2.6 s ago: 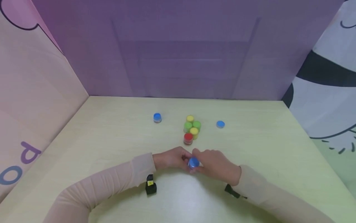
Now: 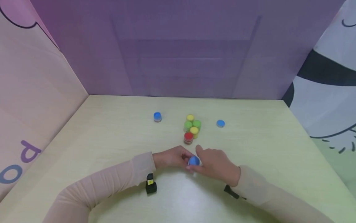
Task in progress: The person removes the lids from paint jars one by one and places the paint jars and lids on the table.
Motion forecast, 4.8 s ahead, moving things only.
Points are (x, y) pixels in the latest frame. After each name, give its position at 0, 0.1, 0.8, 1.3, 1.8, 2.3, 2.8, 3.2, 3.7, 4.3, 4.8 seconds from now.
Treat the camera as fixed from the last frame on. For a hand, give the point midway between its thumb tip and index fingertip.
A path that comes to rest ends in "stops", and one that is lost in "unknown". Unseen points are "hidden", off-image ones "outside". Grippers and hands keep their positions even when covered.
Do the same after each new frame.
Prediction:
small blue paint jar: (191, 163) (191, 163) (192, 163) (193, 165) (192, 163) (191, 163) (192, 163) (192, 164) (193, 160) (178, 148) (165, 135)
round blue lid: (195, 160) (195, 160) (195, 161) (194, 161) (195, 160) (195, 160) (195, 160) (195, 160) (202, 155) (214, 143) (225, 132)
left hand: (197, 167) (197, 167) (197, 167) (197, 167) (197, 166) (197, 166) (197, 167) (197, 167) (197, 163) (182, 149) (168, 135)
right hand: (194, 164) (194, 164) (195, 164) (194, 164) (195, 164) (196, 165) (196, 164) (198, 162) (203, 157) (216, 144) (227, 133)

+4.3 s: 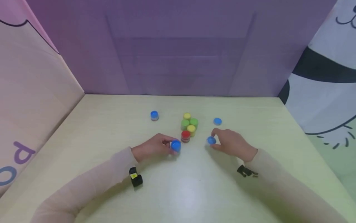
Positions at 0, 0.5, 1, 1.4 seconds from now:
small blue paint jar: (176, 147) (162, 133) (149, 124) (145, 118)
round blue lid: (211, 141) (222, 130) (226, 123) (226, 122)
left hand: (180, 147) (166, 134) (153, 125) (148, 119)
right hand: (213, 142) (224, 131) (228, 125) (228, 123)

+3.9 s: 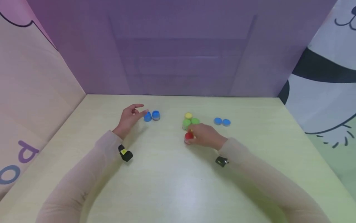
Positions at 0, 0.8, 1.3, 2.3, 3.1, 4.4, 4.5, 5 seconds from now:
small paint jar with red lid: (189, 138) (194, 152) (193, 158) (195, 159) stops
left hand: (147, 108) (186, 144) (196, 159) (199, 162) stops
right hand: (189, 139) (194, 152) (196, 161) stops

